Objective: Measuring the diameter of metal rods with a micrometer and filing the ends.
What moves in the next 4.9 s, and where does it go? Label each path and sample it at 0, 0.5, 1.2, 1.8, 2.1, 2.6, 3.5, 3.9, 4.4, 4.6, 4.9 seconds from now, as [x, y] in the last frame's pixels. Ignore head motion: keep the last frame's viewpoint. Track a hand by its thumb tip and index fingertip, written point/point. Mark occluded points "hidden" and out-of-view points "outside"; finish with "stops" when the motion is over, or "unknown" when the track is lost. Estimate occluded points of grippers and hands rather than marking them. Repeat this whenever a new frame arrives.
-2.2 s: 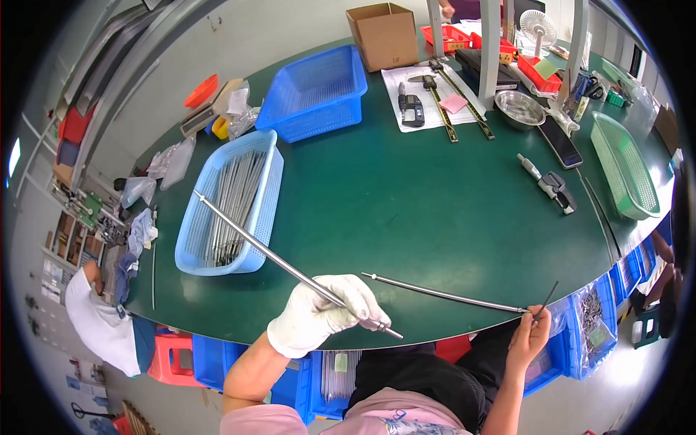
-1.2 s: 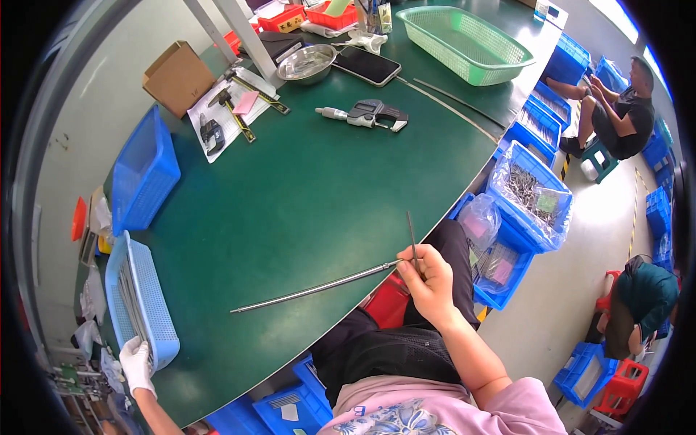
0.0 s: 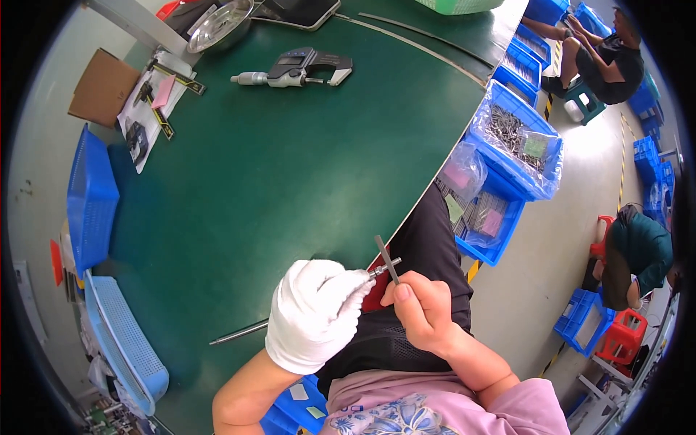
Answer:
small narrow metal file: [394, 275] [384, 270] [385, 264] [389, 271] [393, 279] [456, 117] [404, 79] stops
long flat metal file: [428, 35] [428, 35] [428, 35] [428, 35] [428, 35] [428, 35] [467, 61] [422, 289] [401, 288] stops
left hand: [356, 287]/[361, 278] [357, 293]/[366, 282] [357, 295]/[366, 279] [357, 300]/[368, 284] [358, 295]/[367, 282] [366, 280]/[370, 271] [373, 274]/[373, 272] [367, 278]/[368, 270] [362, 283]/[368, 271] stops
right hand: [397, 290]/[390, 300] [388, 286]/[382, 297] [391, 284]/[387, 299] [394, 290]/[391, 303] [400, 294]/[397, 305] [466, 139]/[463, 122] [473, 74]/[473, 67] [425, 291]/[418, 281] [402, 289]/[395, 284] [397, 285]/[393, 279] [403, 288]/[397, 284]

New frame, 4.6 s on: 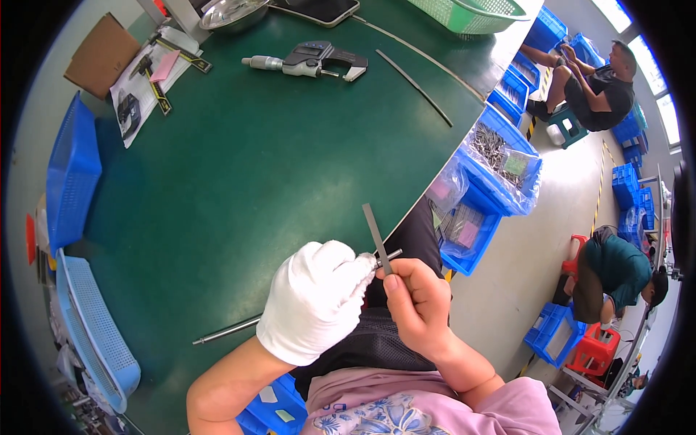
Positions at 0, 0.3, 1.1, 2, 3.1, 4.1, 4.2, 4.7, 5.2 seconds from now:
long steel rod: [296, 303] [298, 305] [301, 304] [304, 303] [293, 319] [231, 307] [227, 306] [220, 307] [227, 321]
long flat metal file: [389, 277] [392, 281] [391, 288] [394, 296] [380, 162] stops
gray digital micrometer: [308, 61] [308, 61] [308, 61] [308, 61] [308, 61] [308, 61] [308, 61] [311, 73] [295, 79]
left hand: [358, 276]/[365, 262] [359, 277]/[366, 262] [353, 277]/[364, 265] [353, 278]/[365, 264] [375, 297]/[369, 294] [263, 293]/[292, 304] [253, 294]/[284, 303] [252, 300]/[289, 309] [259, 310]/[289, 320]
right hand: [390, 281]/[386, 275] [395, 284]/[390, 280] [396, 288]/[389, 283] [400, 294]/[393, 289] [390, 279]/[392, 286] [385, 142]/[383, 141] [364, 66]/[359, 56] [351, 67]/[339, 46] [311, 56]/[312, 72]

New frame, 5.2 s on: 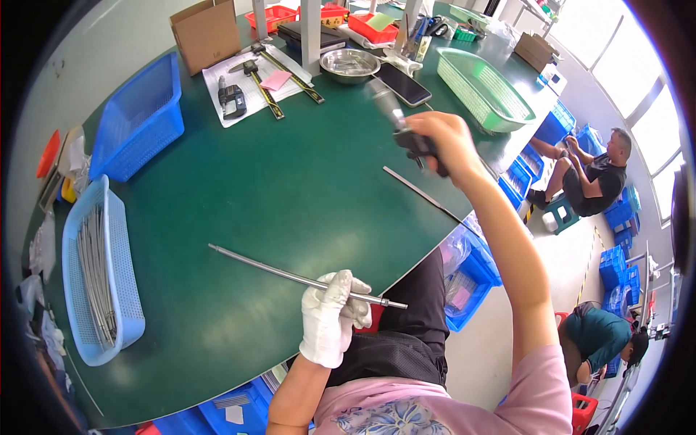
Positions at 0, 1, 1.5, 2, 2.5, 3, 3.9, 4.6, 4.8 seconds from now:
long steel rod: [306, 282] [364, 298] [362, 297] [359, 295] [369, 299] [361, 303] [354, 302] stops
gray digital micrometer: [409, 137] [484, 311] [475, 309] [469, 306] [461, 302] [463, 308] [472, 312] stops
left hand: [341, 275]/[360, 288] [404, 304]/[411, 327] [402, 302]/[408, 325] [395, 299]/[403, 323] [390, 308]/[397, 320] [393, 317]/[400, 327] [396, 324]/[403, 328] stops
right hand: [418, 127]/[406, 135] [510, 276]/[454, 318] [500, 285]/[443, 316] [495, 271]/[437, 309] [485, 266]/[437, 302] [478, 273]/[446, 304] [490, 278]/[451, 314] stops

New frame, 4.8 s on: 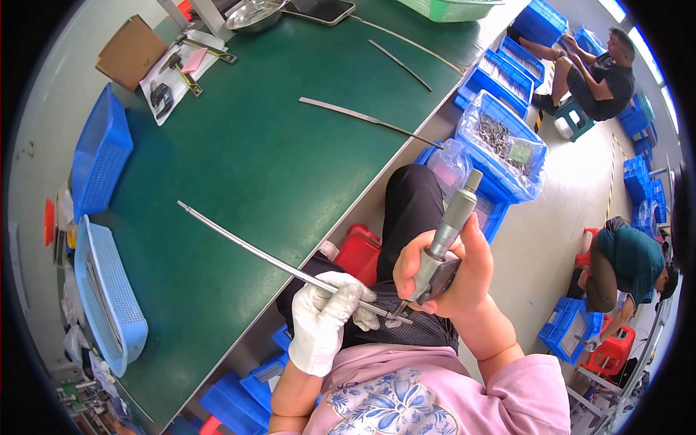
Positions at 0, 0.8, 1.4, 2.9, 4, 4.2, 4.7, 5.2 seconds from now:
long steel rod: [290, 271] [297, 276] [308, 276] [311, 276] [275, 252] [233, 221] [161, 168] [168, 156]
gray digital micrometer: [436, 266] [422, 267] [422, 264] [416, 268] [442, 246] [455, 242] [434, 207] [426, 214]
left hand: [350, 287]/[362, 290] [335, 291]/[347, 297] [334, 290]/[346, 297] [332, 289]/[343, 297] [316, 268]/[330, 281] [267, 232]/[275, 249] [178, 176]/[184, 191] [118, 305]/[124, 307]
right hand: [480, 209]/[413, 269] [452, 208]/[394, 269] [454, 217]/[385, 269] [457, 209]/[380, 272] [471, 208]/[419, 252] [493, 200]/[443, 229] [469, 162]/[423, 188] unknown

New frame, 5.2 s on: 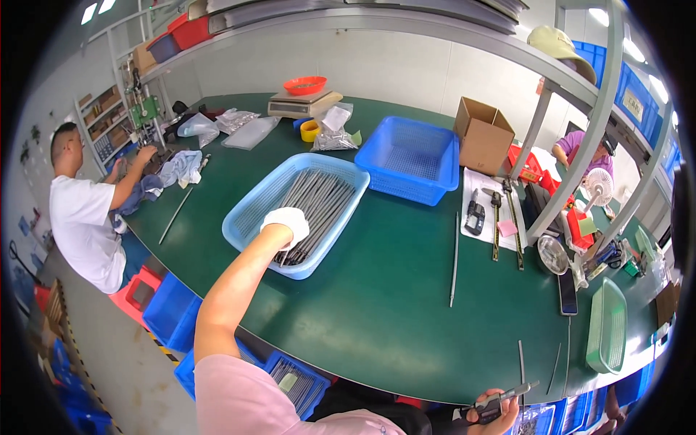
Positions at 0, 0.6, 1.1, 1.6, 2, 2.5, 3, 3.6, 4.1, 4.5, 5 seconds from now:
gray digital micrometer: [491, 432] [492, 431] outside outside outside outside outside outside stops
long steel rod: [299, 223] [451, 368] [448, 386] [448, 387] [447, 388] [444, 389] [459, 397] [453, 397] stops
left hand: [301, 225]/[295, 228] [457, 361]/[455, 375] [454, 383]/[452, 394] [456, 382]/[451, 394] [457, 384]/[452, 393] [455, 379]/[449, 390] [459, 410]/[455, 406] [456, 414]/[449, 412] [452, 413]/[448, 410] [451, 412]/[446, 409] unknown

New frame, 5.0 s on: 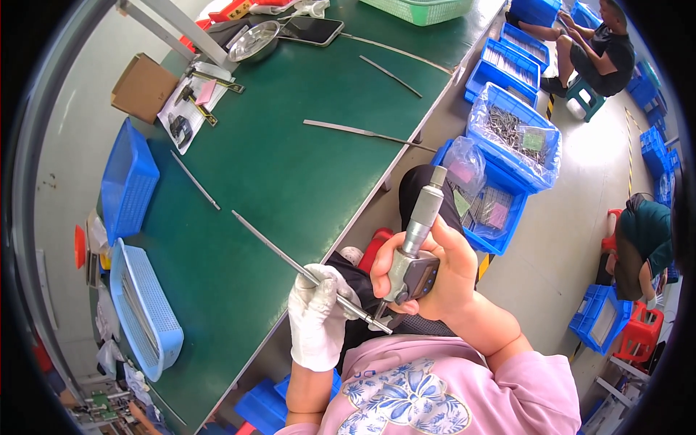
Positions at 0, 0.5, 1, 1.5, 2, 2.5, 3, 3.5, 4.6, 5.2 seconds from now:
gray digital micrometer: [410, 265] [406, 268] [427, 249] [438, 209] [430, 227] [421, 271] [421, 271] [415, 270] [415, 267] [401, 269]
long steel rod: [310, 276] [310, 278] [275, 258] [339, 314] [292, 281] [293, 283] [302, 283] [304, 278] [310, 277] [312, 281]
right hand: [445, 205]/[382, 265] [439, 215]/[372, 270] [446, 212]/[393, 244] [411, 224]/[411, 205] [398, 241]/[405, 220] [426, 274]/[398, 268] [453, 205]/[392, 270] [440, 206]/[384, 271] [445, 212]/[386, 263] [433, 210]/[370, 270]

